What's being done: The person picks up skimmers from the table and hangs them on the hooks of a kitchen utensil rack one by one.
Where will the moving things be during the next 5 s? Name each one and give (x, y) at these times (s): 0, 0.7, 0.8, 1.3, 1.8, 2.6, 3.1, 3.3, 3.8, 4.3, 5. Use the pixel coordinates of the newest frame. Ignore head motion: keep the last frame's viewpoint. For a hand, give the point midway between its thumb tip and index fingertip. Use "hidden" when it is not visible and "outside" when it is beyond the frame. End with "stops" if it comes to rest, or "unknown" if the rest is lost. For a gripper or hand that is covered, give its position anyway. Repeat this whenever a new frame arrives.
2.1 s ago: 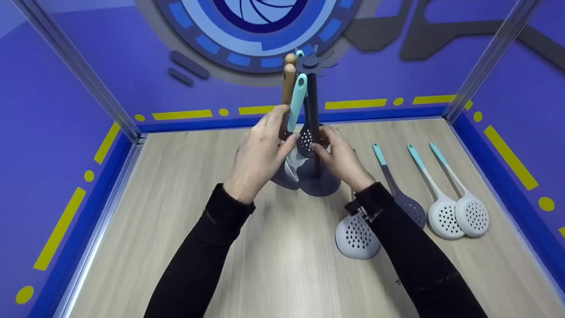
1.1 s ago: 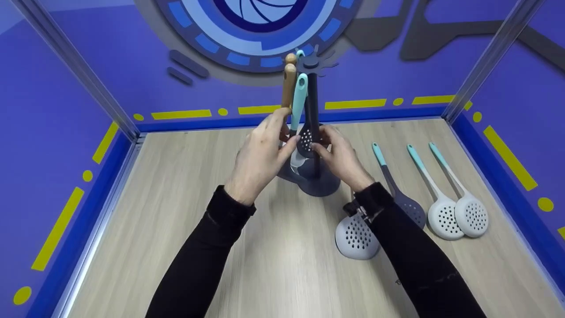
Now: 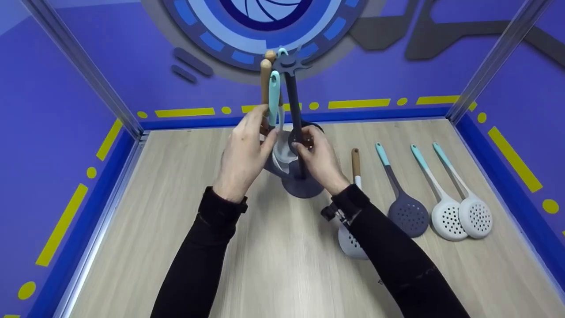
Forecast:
dark gray utensil rack: (297, 124) (279, 124) stops
dark skimmer with teal handle: (272, 129) (256, 123) (255, 123) (253, 124) (254, 125) (249, 117) stops
left hand: (278, 122) (260, 116) (258, 116) (256, 119) (258, 124) (280, 129) (281, 121) stops
right hand: (298, 142) (280, 142) (278, 143) (279, 143) (280, 144) (281, 143) (284, 144) (284, 144) (297, 144) (315, 147) (341, 152)

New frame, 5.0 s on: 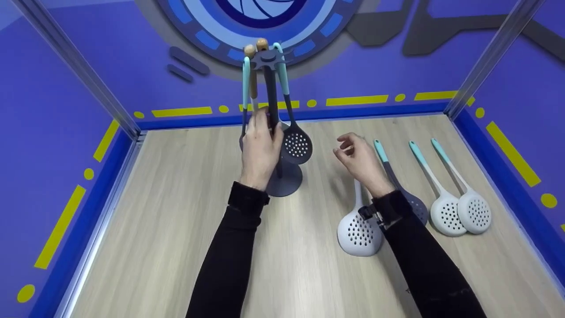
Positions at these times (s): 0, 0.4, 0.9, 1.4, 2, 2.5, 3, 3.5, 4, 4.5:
white skimmer with wooden handle: (358, 203) (358, 203) (360, 203) (359, 202) (359, 200) (358, 194) (357, 190) (354, 179) (353, 168) (350, 158)
right hand: (339, 149) (351, 155) (357, 166) (358, 172) (356, 170) (354, 163) (352, 157) (351, 148) (350, 139) (348, 133)

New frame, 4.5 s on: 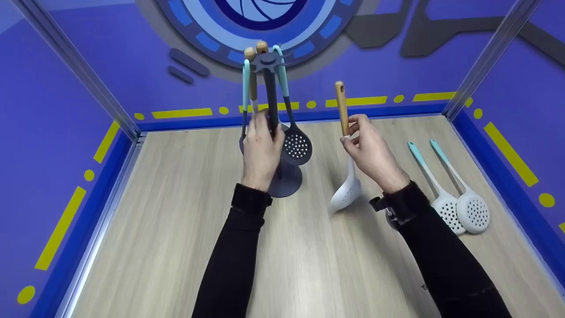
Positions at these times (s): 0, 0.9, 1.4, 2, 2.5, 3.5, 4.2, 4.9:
white skimmer with wooden handle: (350, 161) (347, 147) (345, 139) (342, 131) (340, 125) (336, 116) (334, 117) (328, 119)
right hand: (347, 134) (343, 117) (341, 110) (336, 103) (333, 96) (324, 88) (321, 91) (316, 95)

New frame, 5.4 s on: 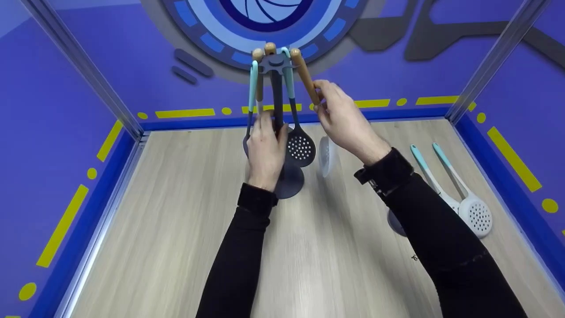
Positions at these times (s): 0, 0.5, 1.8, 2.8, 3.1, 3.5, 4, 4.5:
right hand: (315, 99) (312, 101) (311, 107) (334, 122) (342, 126) (350, 130) (361, 135) (368, 142)

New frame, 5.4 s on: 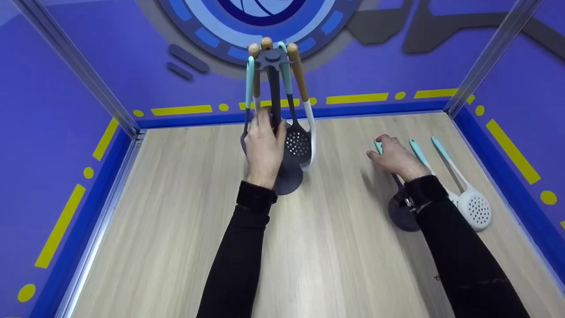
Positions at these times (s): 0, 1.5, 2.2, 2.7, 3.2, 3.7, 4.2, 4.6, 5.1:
dark skimmer with teal handle: (397, 184) (397, 182) (397, 181) (396, 180) (396, 174) (393, 165) (390, 157) (388, 153) (383, 146)
right hand: (376, 149) (395, 171) unknown

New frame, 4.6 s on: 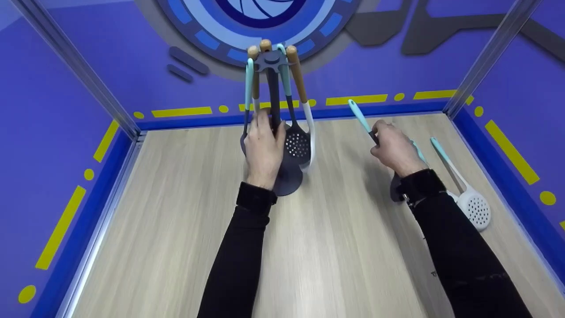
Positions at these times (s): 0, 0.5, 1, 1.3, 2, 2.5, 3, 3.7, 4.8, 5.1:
dark skimmer with teal handle: (387, 154) (382, 147) (377, 140) (374, 136) (369, 129) (364, 125) (357, 122) (348, 120) (337, 119) (337, 120)
right hand: (377, 145) (373, 138) (371, 132) (369, 130) (366, 123) (361, 119) (356, 116) (345, 113) (333, 111) (332, 111)

